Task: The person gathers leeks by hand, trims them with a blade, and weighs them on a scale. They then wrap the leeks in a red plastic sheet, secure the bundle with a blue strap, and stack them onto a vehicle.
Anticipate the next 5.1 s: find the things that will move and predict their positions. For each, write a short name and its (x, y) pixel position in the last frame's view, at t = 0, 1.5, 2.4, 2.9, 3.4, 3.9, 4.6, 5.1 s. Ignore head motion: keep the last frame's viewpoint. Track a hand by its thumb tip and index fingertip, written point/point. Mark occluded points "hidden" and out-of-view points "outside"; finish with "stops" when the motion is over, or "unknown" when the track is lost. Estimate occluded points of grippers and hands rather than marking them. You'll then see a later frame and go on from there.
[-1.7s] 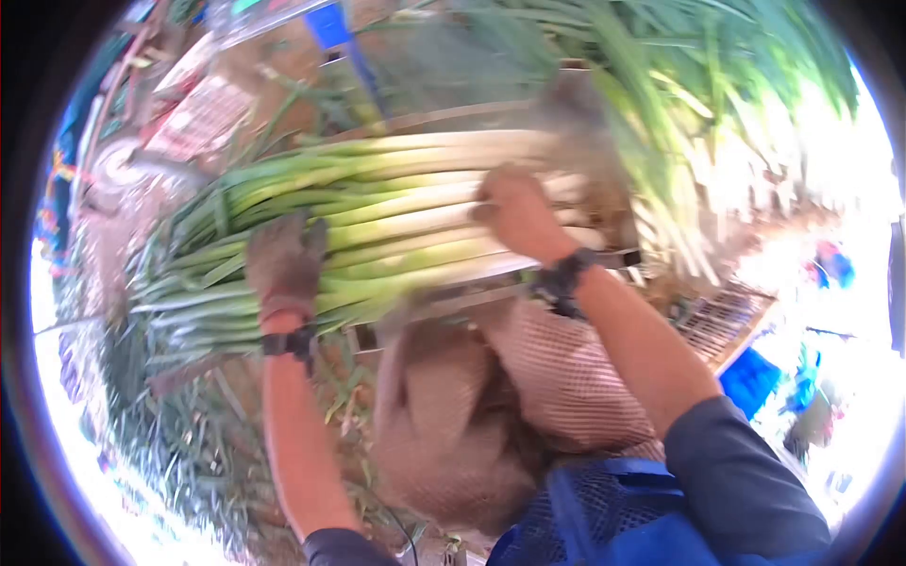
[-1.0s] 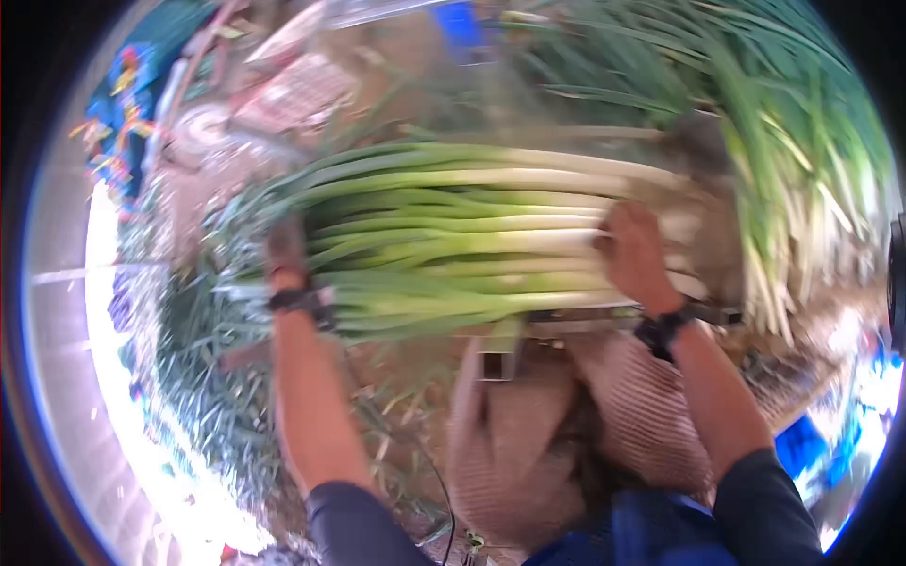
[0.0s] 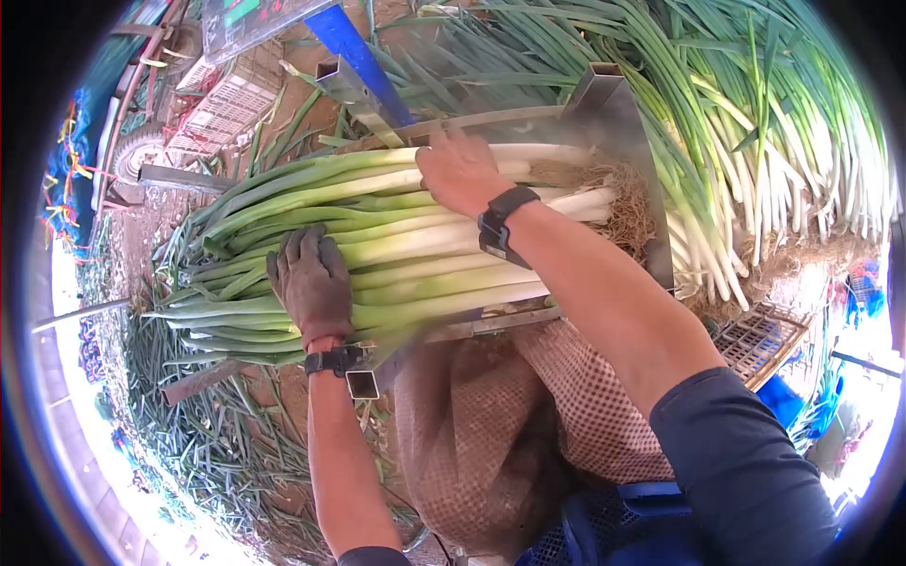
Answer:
small bunch of leeks: hidden (680, 176) (678, 232) (668, 276) (726, 295) (765, 275) (342, 196) (383, 233)
left hand: (325, 245)/(316, 230) (295, 260)/(283, 242) (727, 328)/(706, 339) (745, 317)/(748, 321) (797, 357)/(799, 357) unknown
right hand: (430, 171)/(427, 167) (723, 261)/(730, 252) (763, 420)/(770, 396) (745, 459)/(752, 419) (763, 480)/(770, 440) (781, 498)/(812, 452) (501, 186)/(469, 136) (554, 192)/(547, 164)

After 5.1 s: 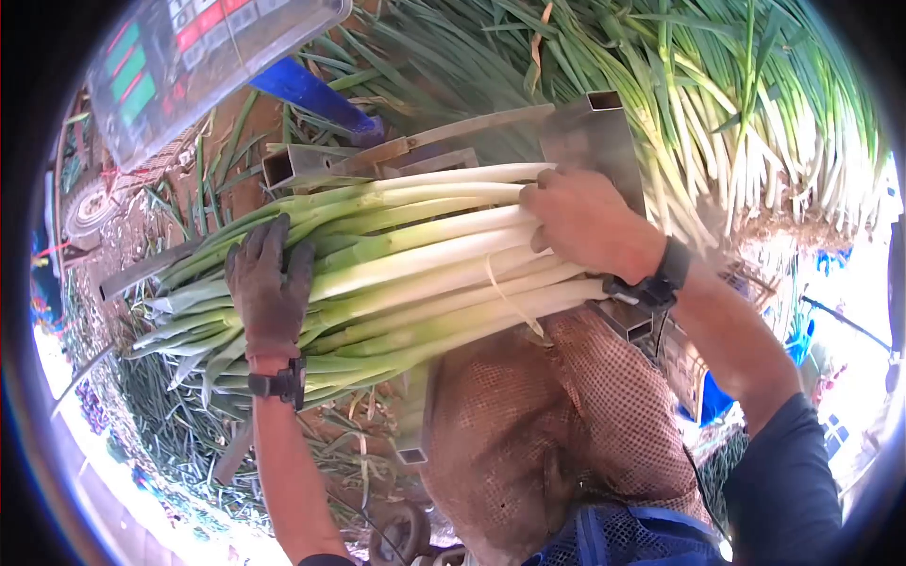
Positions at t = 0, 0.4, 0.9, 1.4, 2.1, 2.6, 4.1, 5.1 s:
small bunch of leeks: (361, 248) (385, 247) (391, 244) (359, 239) (359, 239) (359, 239) hidden hidden
left hand: (303, 247)/(285, 219) (326, 223)/(296, 203) (327, 221)/(298, 191) (359, 301)/(323, 263) (347, 306)/(310, 264) (356, 491)/(345, 473) (407, 553)/(402, 537) (275, 542)/(272, 525)
right hand: (545, 237)/(536, 205) (521, 210)/(525, 188) (491, 192)/(498, 182) (513, 271)/(523, 275) (775, 403)/(789, 403) (662, 456)/(658, 459) (491, 466)/(502, 459) (236, 464)/(243, 462)

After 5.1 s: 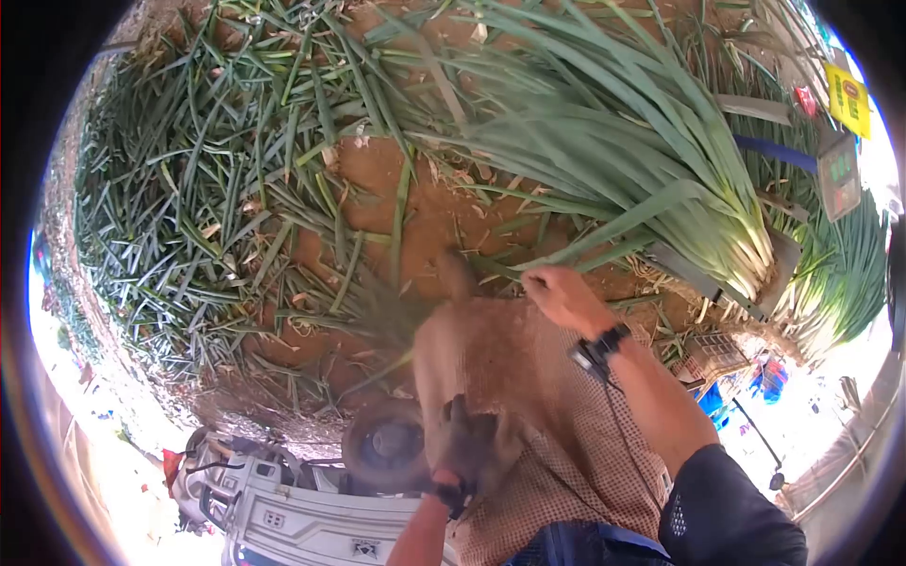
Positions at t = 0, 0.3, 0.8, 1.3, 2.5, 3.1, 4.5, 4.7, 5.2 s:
long knife with wooden handle: (447, 91) (452, 133) (428, 149) (646, 163) (809, 61) (785, 79) (751, 46) (755, 52) (738, 58)
bunch of green leek leaf tops: hidden hidden hidden hidden (586, 68) (586, 68) (603, 119) (605, 127) (580, 156)
left hand: (495, 427)/(473, 398) (447, 371)/(428, 352) (441, 350)/(435, 343) (576, 281)/(581, 284) (730, 102)/(717, 122) (700, 71)/(690, 73) (631, 98)/(627, 106) (632, 101)/(622, 109) (605, 122)/(593, 130)
right hand: (530, 280)/(528, 281) (476, 174)/(477, 170) (420, 233)/(427, 228) (619, 318)/(622, 295) (756, 213)/(732, 222) (778, 231)/(772, 223) (712, 148)/(713, 120) (736, 181)/(732, 147) (711, 179)/(706, 149)

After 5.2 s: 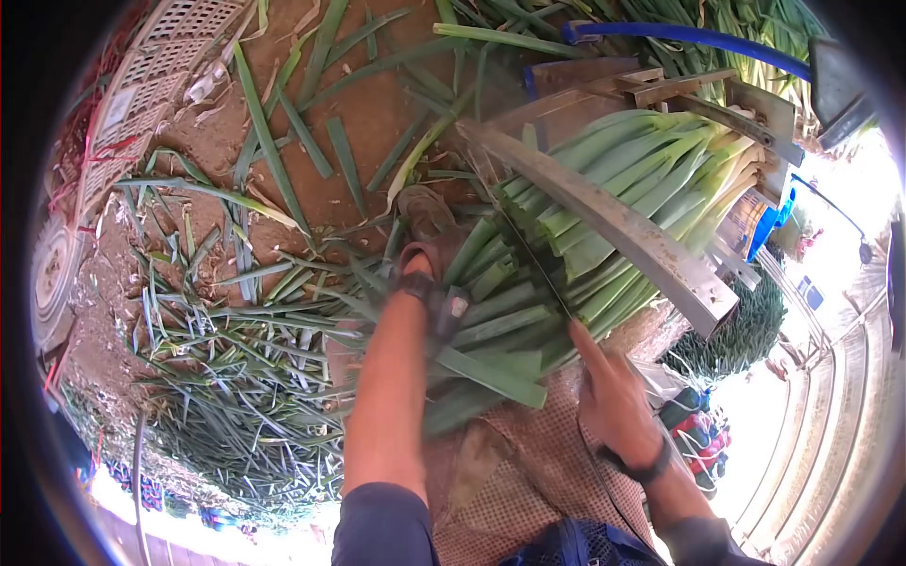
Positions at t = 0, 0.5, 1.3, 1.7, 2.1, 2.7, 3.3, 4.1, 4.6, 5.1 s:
long knife with wooden handle: (538, 269) (545, 280) (584, 334) (600, 363) (566, 337) (572, 383) (449, 427) (411, 351) (388, 296) (388, 296)
bunch of green leek leaf tops: (474, 318) (487, 337) (508, 346) (510, 352) (508, 354) (502, 348) (369, 418) hidden hidden hidden
left hand: (462, 237)/(462, 237) (469, 265)/(469, 261) (461, 292)/(460, 284) (465, 295)/(464, 286) (468, 293)/(467, 283) (456, 304)/(456, 293) (351, 416)/(347, 401) (440, 527)/(438, 517) (456, 520)/(446, 513) (567, 506)/(560, 499)
right hand: (590, 384)/(579, 324) (593, 381)/(582, 329) (625, 436)/(611, 391) (639, 478)/(641, 436) (586, 403)/(590, 382) (596, 464)/(597, 445) (436, 540)/(425, 520) (493, 511)/(482, 494) (639, 466)/(639, 446) (693, 417)/(688, 420)

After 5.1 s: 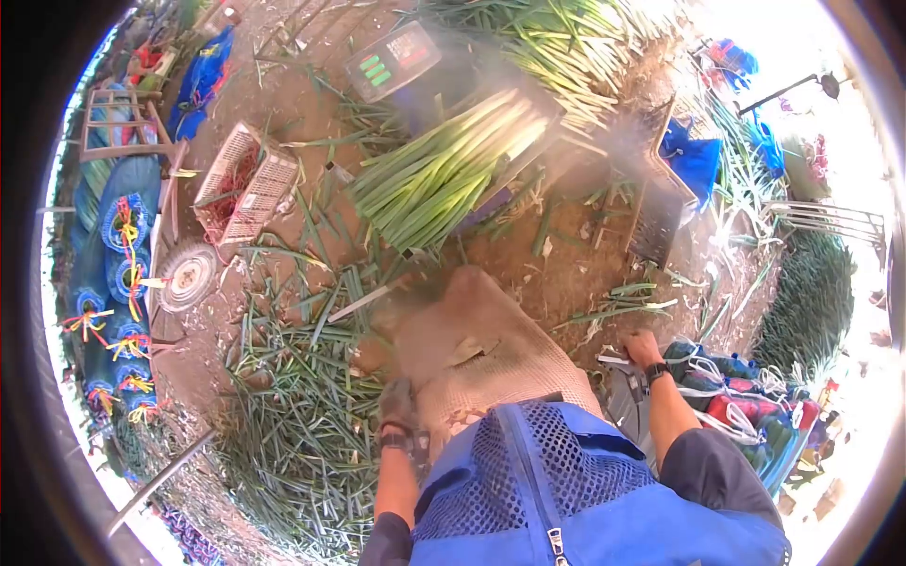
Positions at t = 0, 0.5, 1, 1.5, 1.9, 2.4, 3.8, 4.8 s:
red plastic sheet: hidden hidden hidden hidden hidden hidden (663, 150) (671, 121)
metal end plate with prongs: (538, 102) (538, 102) (538, 102) (538, 102) (538, 102) (529, 98) (584, 77) (584, 77)
left hand: (405, 377)/(408, 379) (454, 352)/(455, 355) (517, 250)/(513, 258) (529, 219)/(528, 221) (507, 228)/(502, 226) (465, 179)/(439, 151) (535, 198)/(515, 202) (644, 113)/(642, 119)
right hand: (624, 335)/(624, 344) (624, 311)/(618, 313) (664, 200)/(660, 207) (638, 152)/(638, 163) (599, 104)/(603, 112) (557, 104)/(558, 107) (657, 155)/(658, 161) (670, 123)/(671, 128)

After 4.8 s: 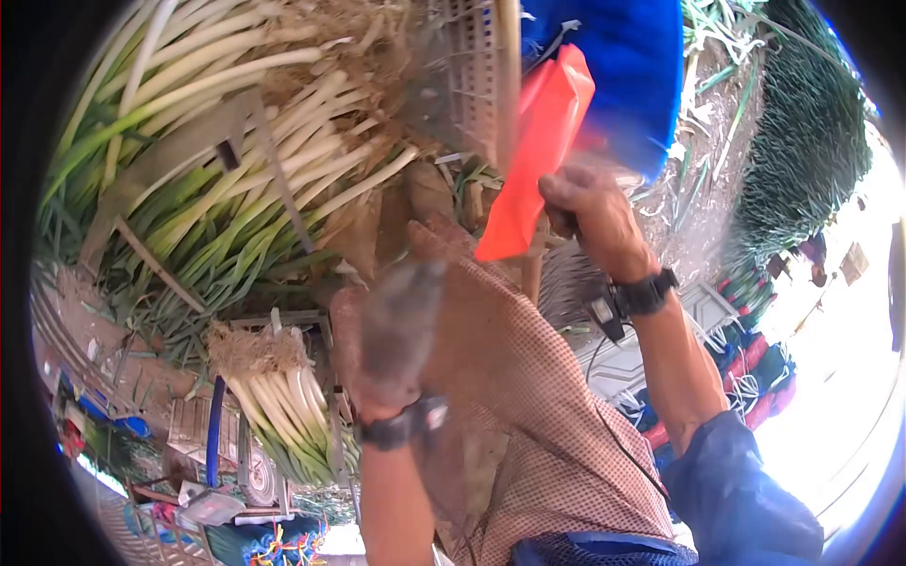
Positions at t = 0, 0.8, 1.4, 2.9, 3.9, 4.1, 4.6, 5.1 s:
red plastic sheet: (541, 149) (322, 380) (330, 383) (347, 345) (330, 387) (341, 377) (343, 365) (380, 367)
left hand: (426, 278)/(432, 268) (339, 378)/(341, 372) (362, 395)/(357, 379) (369, 383)/(366, 371) (355, 417)/(354, 400) (353, 416)/(351, 398) (346, 411)/(344, 389) (365, 395)/(349, 347)
right hand: (541, 179)/(548, 205) (341, 385)/(354, 371) (339, 389)/(354, 387) (366, 321)/(365, 308) (348, 393)/(364, 389) (354, 358)/(360, 360) (353, 335)/(352, 325) (368, 319)/(364, 328)

